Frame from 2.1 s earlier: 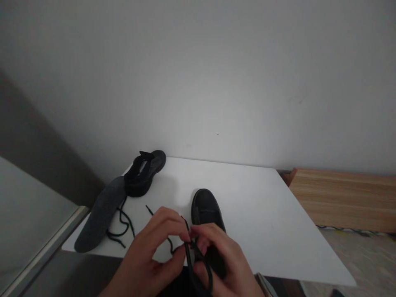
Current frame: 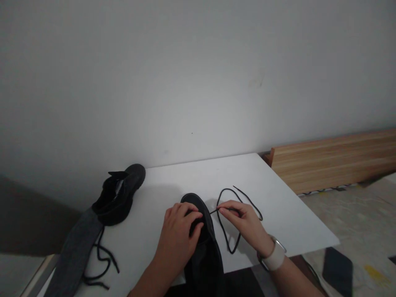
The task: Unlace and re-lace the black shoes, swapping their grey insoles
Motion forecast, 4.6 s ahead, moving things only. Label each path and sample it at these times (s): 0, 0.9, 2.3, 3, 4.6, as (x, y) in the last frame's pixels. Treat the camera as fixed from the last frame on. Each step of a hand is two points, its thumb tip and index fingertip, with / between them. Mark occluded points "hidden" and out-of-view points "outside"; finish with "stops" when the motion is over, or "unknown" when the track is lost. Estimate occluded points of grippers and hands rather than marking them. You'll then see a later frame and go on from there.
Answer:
black shoelace: (234, 219) (237, 203) (220, 199) (209, 222) hidden
left hand: (197, 222)/(203, 218) (192, 216)/(196, 218) (173, 229)/(172, 222) (162, 225)/(164, 230) unknown
right hand: (218, 208)/(216, 209) (208, 217)/(202, 211) (188, 222)/(182, 225) (225, 191)/(224, 190) unknown

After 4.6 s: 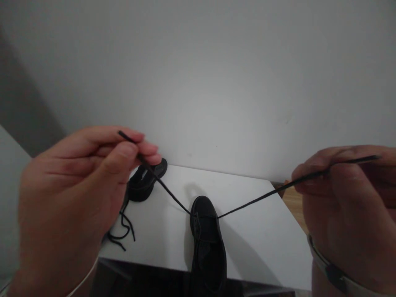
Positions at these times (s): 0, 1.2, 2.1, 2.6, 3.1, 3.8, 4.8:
black shoelace: (213, 218) (241, 206) (217, 209) (210, 213) (208, 215) stops
left hand: (147, 140)/(142, 136) (268, 177)/(265, 170) (139, 172)/(135, 175) (143, 195)/(142, 191) (185, 217)/(189, 222) (188, 218)/(192, 223) (189, 220)/(194, 227)
right hand: (324, 162)/(341, 161) (256, 161)/(279, 158) (308, 196)/(314, 196) (281, 210)/(285, 211) (227, 220)/(228, 226) (219, 219)/(219, 224) (222, 220)/(216, 224)

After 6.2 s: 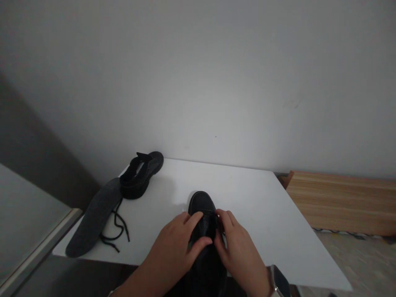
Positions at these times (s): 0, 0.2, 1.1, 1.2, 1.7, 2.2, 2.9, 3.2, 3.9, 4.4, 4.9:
black shoelace: (209, 215) (207, 216) (211, 217) (211, 217) (210, 226) (204, 218) stops
left hand: (200, 234)/(202, 217) (195, 234)/(202, 224) (195, 222)/(203, 223) (199, 219)/(205, 223) (152, 188)/(151, 191) (189, 214)/(195, 207) (197, 235)/(193, 246) (202, 238)/(196, 256) (199, 239)/(192, 256) (202, 242)/(193, 259) (202, 232)/(194, 248)
right hand: (219, 232)/(211, 214) (222, 234)/(208, 220) (219, 227)/(210, 225) (218, 226)/(209, 226) (307, 206)/(303, 205) (223, 212)/(216, 211) (216, 236)/(220, 246) (217, 241)/(218, 257) (222, 253)/(240, 266) (222, 249)/(236, 270) (220, 247)/(230, 267)

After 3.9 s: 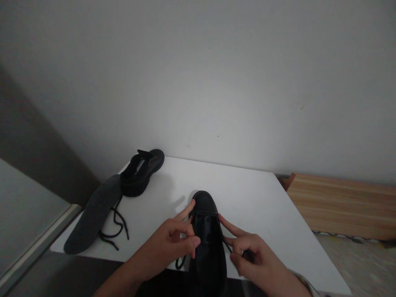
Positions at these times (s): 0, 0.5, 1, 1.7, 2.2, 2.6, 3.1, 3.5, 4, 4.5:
left hand: (202, 240)/(194, 256) (204, 243)/(195, 260) (204, 233)/(196, 249) (195, 232)/(189, 244) (197, 232)/(191, 246) (199, 229)/(194, 244) (196, 238)/(191, 253) (201, 243)/(194, 262) (198, 242)/(192, 260) (207, 248)/(199, 264)
right hand: (225, 254)/(243, 268) (225, 251)/(239, 272) (222, 248)/(232, 268) (221, 245)/(218, 261) (219, 248)/(218, 263) (219, 248)/(217, 264) (221, 243)/(223, 262) (216, 246)/(220, 261) (219, 254)/(224, 275) (220, 271)/(225, 285)

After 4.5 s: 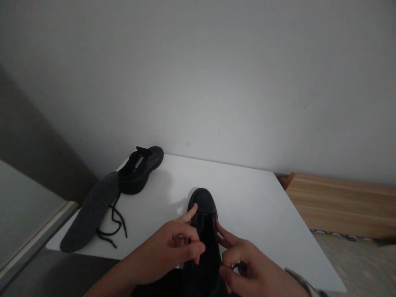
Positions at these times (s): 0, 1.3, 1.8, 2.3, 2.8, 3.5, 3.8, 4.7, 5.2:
left hand: (207, 249)/(199, 265) (196, 202)/(205, 201) (152, 179)/(153, 174) (161, 192)/(160, 191) (184, 218)/(189, 221) (187, 221)/(192, 225) (189, 219)/(195, 220) (197, 235)/(199, 218) (187, 230)/(204, 221)
right hand: (220, 271)/(225, 286) (231, 203)/(225, 207) (274, 197)/(270, 201) (244, 216)/(241, 214) (222, 226)/(219, 228) (220, 226)/(216, 227) (225, 228)/(216, 224) (213, 239)/(215, 224) (223, 237)/(211, 220)

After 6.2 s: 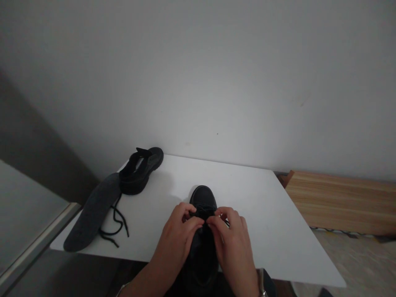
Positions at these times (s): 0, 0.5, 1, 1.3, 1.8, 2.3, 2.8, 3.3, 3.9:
left hand: (195, 220)/(205, 224) (162, 195)/(165, 195) (196, 223)/(192, 232) (196, 223)/(193, 233) (201, 234)/(194, 243) (197, 231)/(194, 239) (215, 262)/(211, 270) (188, 211)/(193, 207) (183, 213)/(184, 214)
right hand: (215, 224)/(207, 223) (262, 199)/(260, 198) (213, 231)/(218, 237) (218, 226)/(219, 240) (215, 247)/(221, 261) (221, 242)/(227, 260) (219, 236)/(210, 232) (238, 211)/(232, 208) (225, 225)/(225, 228)

